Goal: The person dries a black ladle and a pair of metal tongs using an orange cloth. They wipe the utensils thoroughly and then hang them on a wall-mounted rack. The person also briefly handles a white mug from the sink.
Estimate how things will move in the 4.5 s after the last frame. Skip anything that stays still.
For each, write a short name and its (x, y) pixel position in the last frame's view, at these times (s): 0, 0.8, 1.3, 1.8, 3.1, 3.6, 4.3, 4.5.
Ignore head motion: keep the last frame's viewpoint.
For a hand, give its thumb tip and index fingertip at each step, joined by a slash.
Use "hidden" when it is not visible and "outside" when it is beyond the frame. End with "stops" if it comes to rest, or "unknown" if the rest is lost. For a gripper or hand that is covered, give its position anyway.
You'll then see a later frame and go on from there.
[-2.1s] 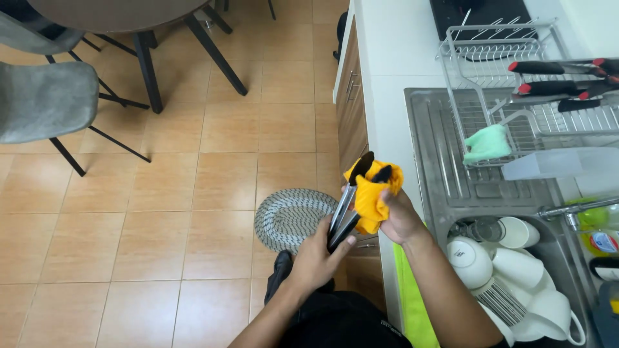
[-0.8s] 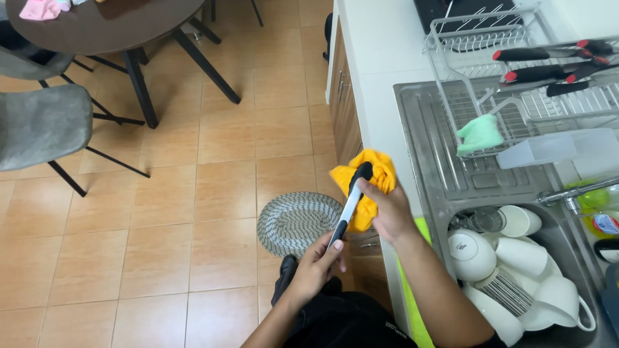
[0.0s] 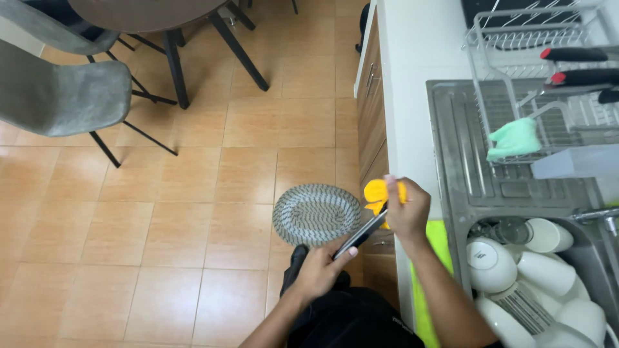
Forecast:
metal tongs with black tips: (366, 231) (333, 157) (365, 149) (367, 166) (396, 201) (372, 167) (383, 171) (366, 160)
orange cloth: (379, 196) (386, 190) (387, 182) (381, 191) (455, 115) (364, 174) (358, 180) (338, 202)
left hand: (354, 251)/(351, 238) (331, 191)/(331, 190) (351, 190)/(351, 179) (349, 202)/(365, 194) (371, 237)/(383, 254) (362, 208)/(369, 213) (366, 224)/(365, 234) (360, 222)/(361, 239)
right hand: (374, 184)/(385, 199) (402, 178)/(377, 178) (396, 190)/(377, 177) (372, 189)/(392, 155) (476, 101)/(471, 94) (363, 170)/(366, 156) (382, 160)/(367, 161) (345, 198)/(341, 190)

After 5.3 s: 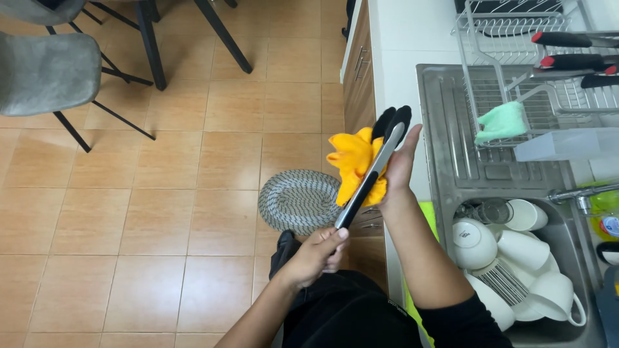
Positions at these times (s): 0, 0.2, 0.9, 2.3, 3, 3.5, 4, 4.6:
metal tongs with black tips: (375, 169) (348, 155) (293, 117) (304, 114) (306, 110) (303, 104) (410, 178) (536, 235)
orange cloth: (356, 166) (334, 184) (296, 150) (372, 205) (323, 206) (313, 177) (464, 246) (586, 266)
left hand: (344, 231)/(337, 249) (317, 215)/(315, 240) (287, 168)/(293, 200) (333, 67)/(337, 93) (284, 46)/(298, 72) (287, 48)/(304, 78) (366, 146)/(379, 155) (443, 229)/(450, 225)
right hand: (422, 128)/(362, 131) (380, 146)/(329, 149) (324, 127)/(301, 134) (377, 199)/(381, 194) (322, 195)/(315, 202) (315, 159)/(317, 163) (464, 229)/(468, 226) (567, 259)/(567, 253)

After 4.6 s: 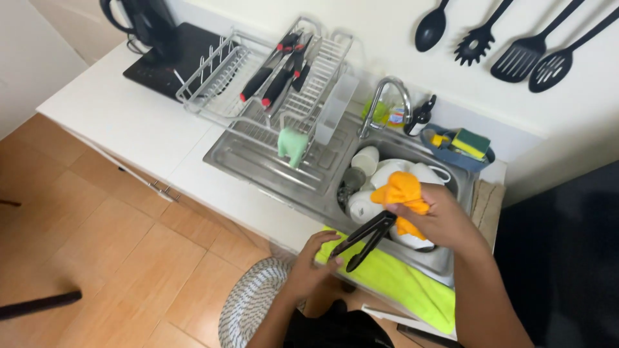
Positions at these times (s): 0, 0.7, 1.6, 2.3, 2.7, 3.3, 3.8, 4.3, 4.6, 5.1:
metal tongs with black tips: (369, 235) (386, 179) outside outside outside stops
orange cloth: (402, 198) (439, 157) (391, 142) (373, 148) (378, 135) (331, 162) (364, 233) (465, 285) (421, 343) outside
left hand: (339, 254)/(338, 240) (360, 200)/(358, 185) outside outside (393, 73)/(396, 68) (314, 127)/(332, 145) (353, 183)/(363, 186) (428, 278)/(439, 265) (410, 287)/(418, 278) (386, 271)/(390, 280)
right hand: (393, 206)/(390, 199) (451, 151)/(450, 149) (403, 131)/(400, 133) (383, 136)/(380, 141) (395, 126)/(390, 126) (357, 174)/(362, 171) (397, 251)/(406, 247) (492, 323)/(488, 306) outside/(476, 337) outside

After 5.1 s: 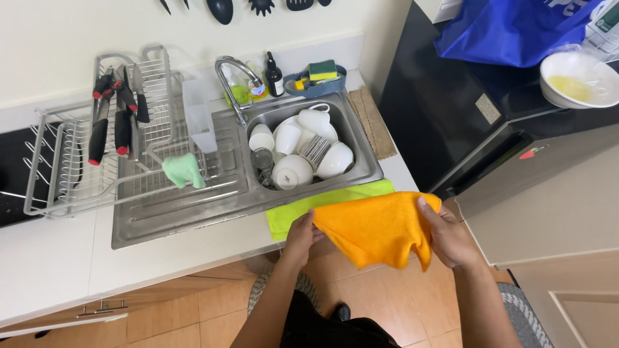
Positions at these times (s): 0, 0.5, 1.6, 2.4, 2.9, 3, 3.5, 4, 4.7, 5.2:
orange cloth: (375, 228) (370, 207) (273, 207) (206, 168) (195, 159) (197, 165) (208, 172) (213, 147) (247, 203) (278, 228)
left hand: (310, 211)/(320, 214) (304, 209)/(306, 197) (184, 218)/(193, 218) (210, 182)/(214, 174) (186, 166)/(196, 161) (179, 157)/(188, 157) (190, 152)/(184, 151) (176, 131)/(182, 138) (226, 194)/(241, 195) (257, 208)/(270, 204)
right hand: (424, 200)/(406, 204) (426, 196)/(430, 189) (326, 161)/(322, 164) (218, 178)/(214, 169) (217, 155)/(201, 159) (208, 166)/(207, 145) (230, 163)/(233, 158) (235, 125)/(222, 106) (250, 186)/(249, 191) (295, 212)/(288, 211)

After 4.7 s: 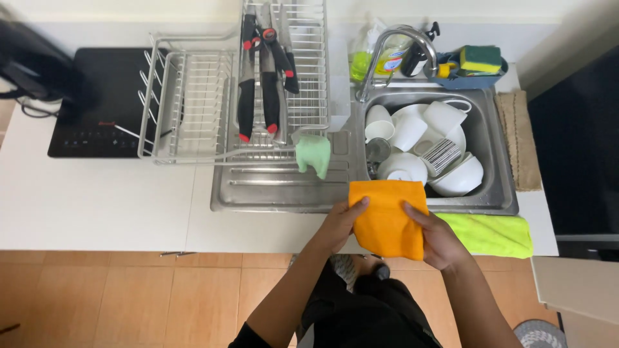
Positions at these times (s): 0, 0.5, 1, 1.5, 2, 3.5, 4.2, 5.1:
orange cloth: (389, 217) (418, 255) (434, 287) (390, 251) (366, 220) (361, 208) (373, 218) (476, 180)
small utensil with black and red handle: (280, 55) (280, 55) (280, 55) (280, 55) (280, 55) (253, 46) stops
left hand: (365, 200)/(375, 201) (398, 225)/(404, 219) (416, 263)/(416, 252) (371, 232)/(377, 223) (364, 209)/(368, 199) (267, 77)/(258, 58) (382, 194)/(382, 163) (490, 163)/(480, 168)
right hand: (406, 204)/(389, 201) (454, 250)/(431, 238) (471, 287)/(448, 273) (422, 246)/(406, 235) (391, 226)/(381, 224) (371, 194)/(363, 187) (373, 210)/(361, 203) (484, 190)/(472, 184)

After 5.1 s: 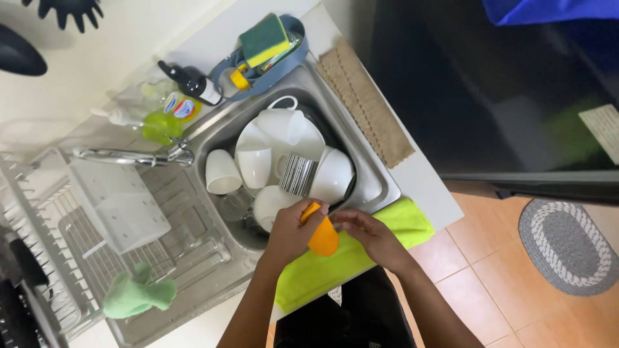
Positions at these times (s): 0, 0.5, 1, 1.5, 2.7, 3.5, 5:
orange cloth: (321, 232) (294, 207) (223, 240) (205, 253) (202, 276) (183, 334) (183, 334)
silver table knife: hidden hidden hidden hidden hidden (298, 105) (224, 160)
left hand: (324, 209)/(325, 208) (314, 201)/(313, 202) (280, 220)/(286, 221) (271, 227)/(277, 226) (293, 258)/(294, 247) (274, 220)/(266, 199) (203, 118)/(224, 134)
right hand: (346, 224)/(336, 216) (306, 118)/(328, 119) (313, 106)/(324, 121) (317, 104)/(320, 122) (319, 103)/(328, 117) (300, 121)/(303, 114) (225, 180)/(223, 177)

